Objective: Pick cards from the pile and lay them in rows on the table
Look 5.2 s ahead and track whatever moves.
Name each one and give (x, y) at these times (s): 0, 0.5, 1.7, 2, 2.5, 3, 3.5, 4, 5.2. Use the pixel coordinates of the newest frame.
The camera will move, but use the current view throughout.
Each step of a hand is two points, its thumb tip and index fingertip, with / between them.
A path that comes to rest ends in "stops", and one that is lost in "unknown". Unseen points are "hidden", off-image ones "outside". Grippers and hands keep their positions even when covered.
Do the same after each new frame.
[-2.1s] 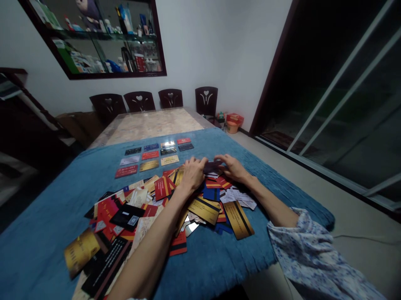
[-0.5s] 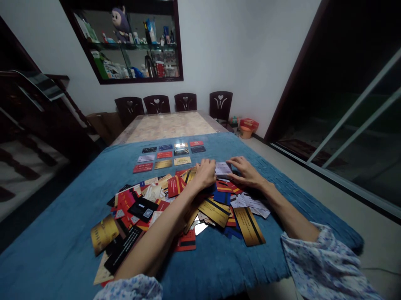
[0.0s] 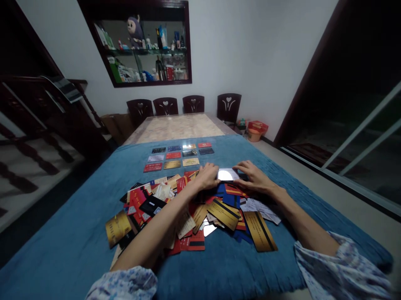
pale lavender card: (227, 174) (221, 173) (174, 168) (164, 165) (154, 160) (154, 158) (155, 160) (156, 159) (156, 156)
left hand: (219, 180)/(218, 176) (213, 180)/(211, 176) (167, 174)/(170, 168) (157, 172)/(160, 166) (149, 167)/(152, 163) (148, 164)/(151, 161) (149, 165)/(152, 163) (150, 165)/(154, 160) (147, 162)/(151, 156)
right hand: (234, 180)/(230, 170) (227, 180)/(225, 171) (184, 173)/(182, 167) (173, 171)/(172, 165) (163, 166)/(164, 162) (161, 163)/(162, 160) (162, 164)/(163, 161) (163, 162)/(163, 159) (167, 155)/(167, 156)

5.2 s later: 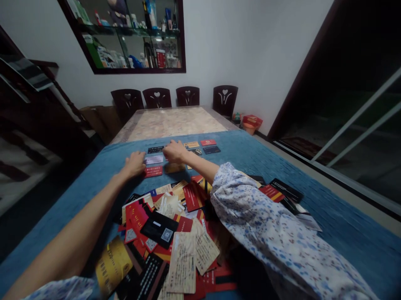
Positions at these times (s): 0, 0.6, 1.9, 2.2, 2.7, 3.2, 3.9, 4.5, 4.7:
black card with white text: hidden hidden (278, 184) (283, 186) (283, 185) (284, 184) (284, 179) (281, 175) (282, 173)
left hand: (143, 165)/(147, 157) (175, 161)/(176, 162) (268, 190)/(269, 187) (277, 189)/(275, 185) (279, 190)/(277, 187) (280, 189)/(279, 186) (267, 179)/(275, 180) (265, 175)/(270, 176) (266, 176)/(272, 177)
right hand: (168, 156)/(167, 157) (195, 160)/(192, 162) (280, 187)/(276, 183) (284, 193)/(275, 184) (280, 192)/(274, 182) (286, 188)/(279, 187) (290, 182)/(283, 179) (291, 179)/(285, 178) (294, 176)/(287, 174)

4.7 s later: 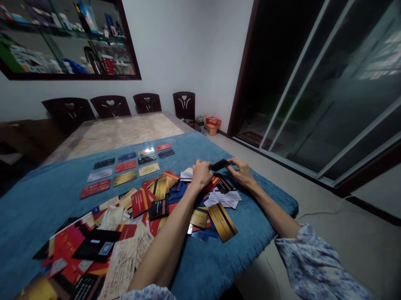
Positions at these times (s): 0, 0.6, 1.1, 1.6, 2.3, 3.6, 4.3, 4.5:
black card with white text: (219, 165) (219, 162) (216, 166) (214, 165) (212, 165) (212, 170) (185, 173) (172, 175)
left hand: (208, 170)/(214, 170) (208, 165)/(213, 160) (209, 165)/(213, 165) (203, 168)/(207, 161) (202, 169)/(204, 160) (206, 176)/(205, 168) (177, 181)/(175, 175) (163, 185)/(162, 177)
right hand: (227, 165)/(224, 165) (224, 159)/(218, 154) (217, 162)/(211, 159) (220, 166)/(215, 161) (217, 171)/(213, 159) (218, 173)/(213, 164) (191, 179)/(188, 168) (179, 181)/(176, 170)

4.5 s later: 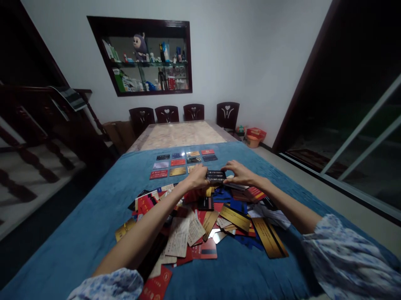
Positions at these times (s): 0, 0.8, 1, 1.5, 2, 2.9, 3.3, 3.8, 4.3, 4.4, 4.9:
black card with white text: (216, 176) (179, 169) (172, 167) (162, 158) (162, 156) stops
left hand: (208, 182)/(208, 175) (173, 177)/(175, 170) (167, 175)/(168, 168) (159, 166)/(160, 162) (157, 163)/(160, 160) (157, 164)/(161, 162) (158, 164)/(161, 161) (156, 162)/(159, 157) (165, 159)/(167, 161) (171, 160)/(172, 162) (203, 172)/(206, 175)
right hand: (222, 183)/(219, 172) (187, 177)/(187, 169) (180, 174)/(181, 168) (171, 165)/(171, 160) (169, 161)/(169, 157) (169, 162)/(170, 159) (169, 162)/(170, 158) (173, 155)/(173, 153) (192, 154)/(190, 155) (197, 156)/(195, 156) (227, 166)/(226, 167)

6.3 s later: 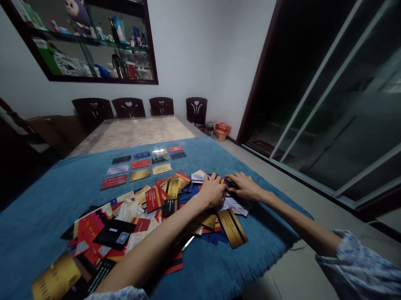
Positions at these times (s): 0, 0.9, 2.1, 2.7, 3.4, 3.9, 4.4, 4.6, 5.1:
red card with white text: (224, 182) (222, 178) (221, 177) (219, 173) (218, 172) (218, 170) stops
left hand: (226, 193)/(224, 190) (222, 184)/(224, 179) (221, 182)/(217, 181) (215, 170)/(215, 177) (208, 172)/(215, 168) (207, 170)/(213, 168) (208, 168)/(211, 164) (209, 168)/(212, 164) (210, 174)/(210, 165)
right hand: (229, 189)/(224, 179) (224, 173)/(220, 171) (228, 177)/(217, 174) (224, 170)/(221, 171) (225, 170)/(221, 167) (224, 174)/(220, 165) (225, 172)/(222, 163) stops

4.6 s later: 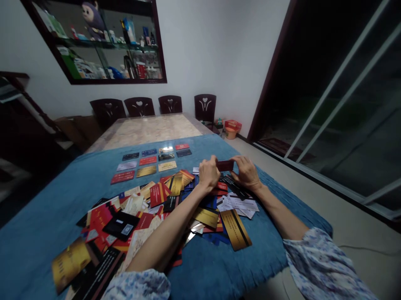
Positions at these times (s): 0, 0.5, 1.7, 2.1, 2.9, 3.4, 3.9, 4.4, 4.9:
red card with white text: (225, 166) (223, 166) (167, 176) (144, 179) (117, 180) stops
left hand: (214, 166)/(217, 163) (215, 172)/(215, 163) (161, 184)/(165, 173) (140, 188)/(144, 177) (114, 189)/(120, 180) (116, 188)/(121, 180) (116, 187)/(120, 183) (113, 188)/(118, 180) (129, 192)/(133, 186)
right hand: (231, 169)/(229, 160) (230, 171)/(227, 159) (178, 181)/(174, 169) (159, 184)/(156, 172) (131, 184)/(133, 176) (133, 184)/(135, 177) (133, 183)/(134, 178) (135, 179)/(137, 174) (163, 183)/(157, 184)

